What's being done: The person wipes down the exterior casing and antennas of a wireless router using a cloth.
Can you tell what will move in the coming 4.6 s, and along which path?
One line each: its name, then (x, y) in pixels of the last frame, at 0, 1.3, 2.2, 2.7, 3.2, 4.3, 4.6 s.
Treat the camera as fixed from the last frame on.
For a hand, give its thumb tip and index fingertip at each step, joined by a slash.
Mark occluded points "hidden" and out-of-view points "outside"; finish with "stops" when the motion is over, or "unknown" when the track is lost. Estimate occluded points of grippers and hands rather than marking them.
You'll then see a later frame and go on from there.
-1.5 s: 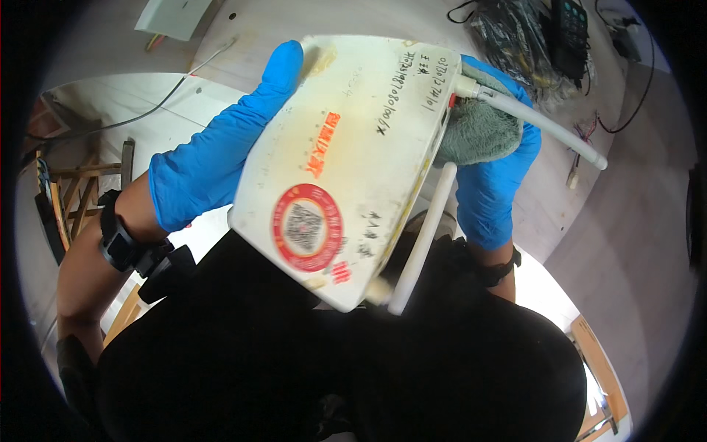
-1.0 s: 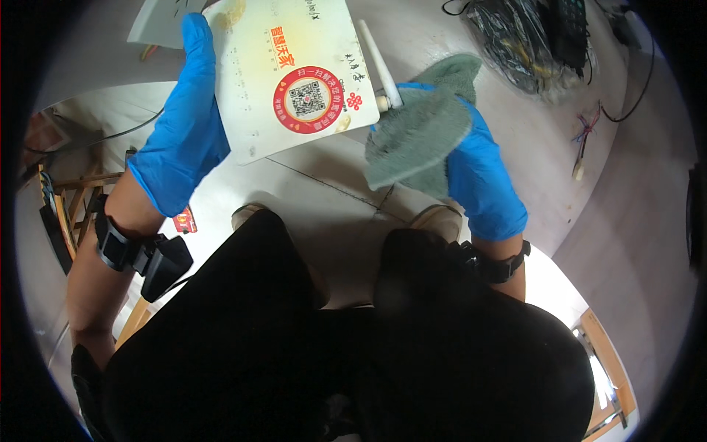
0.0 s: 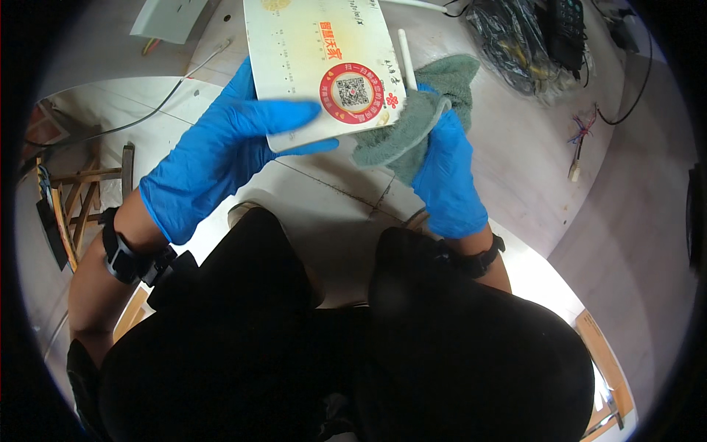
white wireless router with two antennas: (326, 64) (331, 93) (314, 61) (336, 79) (243, 74) (332, 63) (329, 83)
green cleaning cloth: (418, 119) (432, 142) (454, 119) (427, 120) (466, 113) (427, 116) (490, 110)
left hand: (298, 94)/(310, 56) (288, 118)/(320, 103) (295, 101)/(301, 51) (328, 113)/(310, 50) (212, 110)/(232, 82) (332, 115)/(320, 43) (319, 140)/(318, 87)
right hand: (423, 104)/(407, 89) (429, 138)/(429, 126) (500, 106)/(472, 85) (427, 104)/(417, 88) (522, 101)/(495, 83) (444, 72)/(426, 63) (562, 94)/(552, 79)

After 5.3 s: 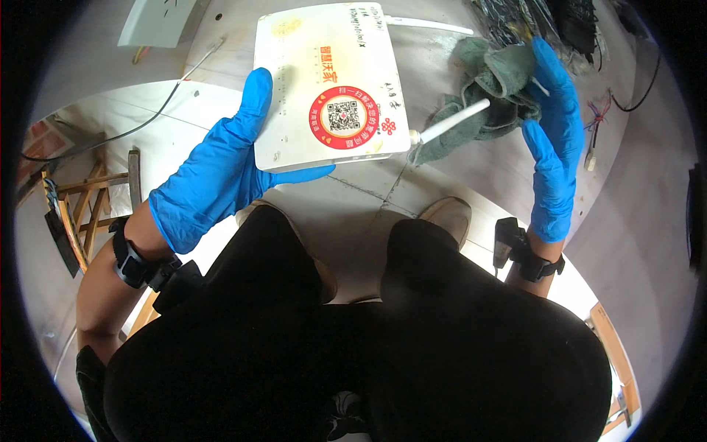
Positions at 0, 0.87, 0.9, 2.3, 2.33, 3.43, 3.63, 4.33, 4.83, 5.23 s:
white wireless router with two antennas: (329, 84) (327, 24) (324, 22) (339, 24) (340, 26) (290, 57) (320, 43) (333, 109) (328, 127) (343, 131)
green cleaning cloth: (486, 91) (467, 95) (466, 94) (421, 80) (421, 82) (538, 81) stops
left hand: (256, 69)/(308, 86) (313, 31)/(326, 25) (312, 32)/(325, 25) (329, 39)/(337, 27) (330, 38)/(338, 27) (248, 109)/(300, 68) (271, 100)/(318, 61) (281, 155)/(332, 107) (279, 163)/(317, 115) (263, 169)/(301, 113)
right hand: (530, 123)/(540, 65) (480, 56)/(494, 43) (484, 55)/(497, 44) (378, 122)/(342, 91) (381, 119)/(349, 85) (456, 150)/(469, 92) (481, 156)/(473, 150) (433, 194)/(417, 171) (580, 84)/(532, 106) (561, 158)/(530, 127)

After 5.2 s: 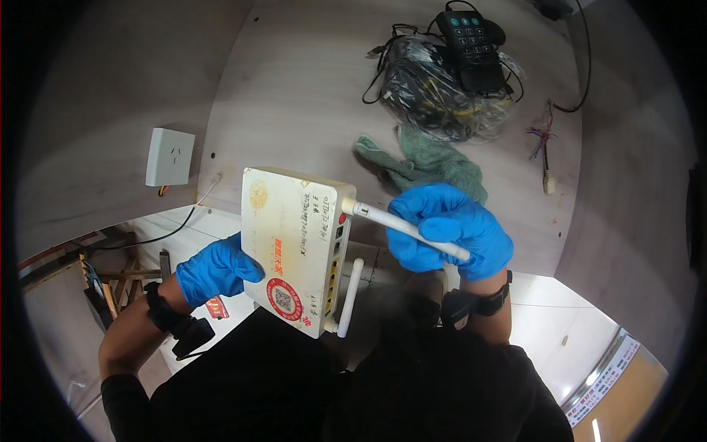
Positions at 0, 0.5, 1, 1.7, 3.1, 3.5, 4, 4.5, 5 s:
white wireless router with two antennas: (295, 248) (268, 208) (280, 205) (276, 230) (297, 222) (295, 225) (306, 262) (306, 256) (306, 237)
left hand: (260, 273)/(282, 229) (240, 252)/(246, 195) (256, 251)/(253, 193) (244, 252)/(257, 206) (275, 268)/(279, 211) (251, 257)/(259, 207) (247, 240)/(258, 252) (244, 240)/(256, 240) (252, 222)/(280, 222)
right hand: (432, 224)/(396, 215) (367, 206)/(359, 217) (360, 208)/(363, 204) (395, 192)/(387, 179) (392, 185)/(385, 176) (389, 202)/(386, 180) (426, 181)/(408, 169) (409, 159)/(403, 166) (399, 181)/(405, 191)

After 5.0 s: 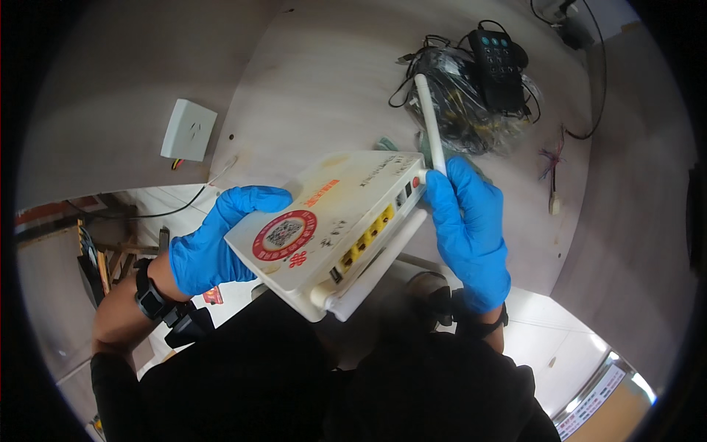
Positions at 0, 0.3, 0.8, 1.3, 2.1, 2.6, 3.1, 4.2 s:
white wireless router with two antennas: (329, 224) (334, 229) (316, 252) (302, 261) (315, 247) (294, 256) (282, 265) (289, 242)
left hand: (277, 202)/(302, 207) (286, 199)/(312, 205) (282, 227)/(321, 263) (301, 256)/(335, 329) (263, 244)/(294, 219) (230, 229)/(223, 226) (230, 239)/(221, 222) (254, 240)/(248, 214)
right hand: (426, 182)/(429, 192) (428, 182)/(434, 184) (451, 237)/(447, 218) (443, 239)/(439, 222) (462, 214)/(437, 202) (408, 232)/(382, 219) (413, 284)/(391, 256) (398, 247)/(388, 229)

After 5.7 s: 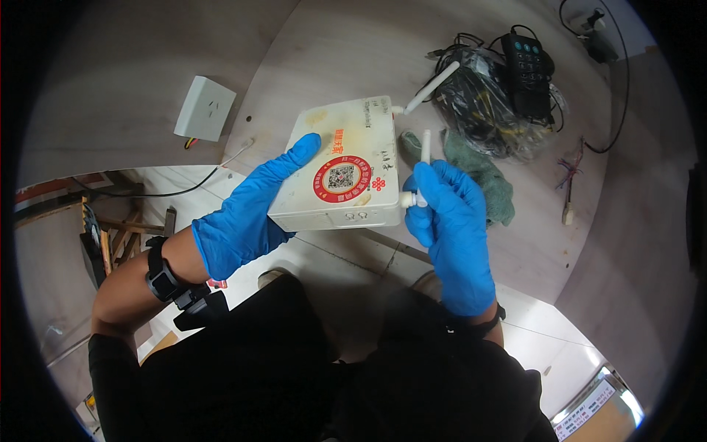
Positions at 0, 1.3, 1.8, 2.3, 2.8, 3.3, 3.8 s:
white wireless router with two antennas: (342, 164) (337, 173) (322, 138) (335, 186) (349, 205) (358, 202) (342, 204)
left hand: (313, 137)/(340, 151) (307, 142)/(331, 158) (296, 140)/(315, 141) (310, 154)/(331, 178) (323, 176)/(342, 183) (339, 201)/(348, 183) (328, 201)/(335, 188)
right hand: (420, 165)/(414, 186) (418, 195)/(417, 185) (419, 184)/(414, 181) (406, 213)/(411, 197) (451, 175)/(441, 177) (463, 164)/(438, 175) (425, 190)/(419, 172)

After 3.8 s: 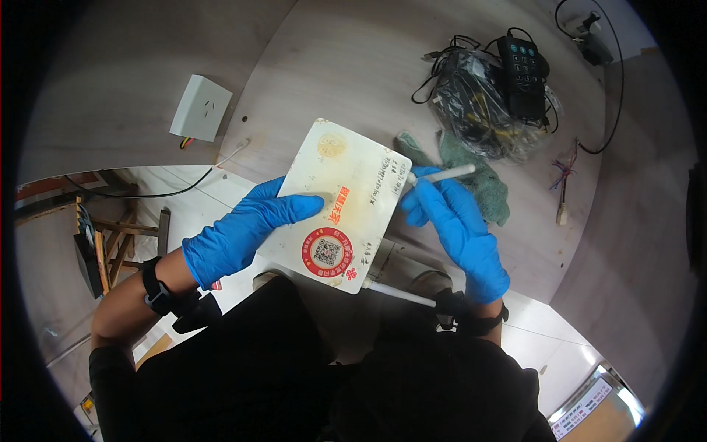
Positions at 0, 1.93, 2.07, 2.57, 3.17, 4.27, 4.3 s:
white wireless router with two antennas: (337, 204) (235, 208) (170, 247) (73, 279) (86, 275) hidden hidden
left hand: (323, 202)/(329, 188) (212, 212)/(224, 195) (146, 266)/(150, 246) (60, 293)/(69, 283) (76, 289)/(89, 285) (300, 281)/(319, 272) (306, 282)/(325, 274)
right hand: (419, 190)/(413, 172) (533, 167)/(526, 149) (539, 172)/(535, 152) (532, 162)/(534, 140) (534, 164)/(538, 143) (513, 88)/(532, 61) (512, 91)/(531, 66)

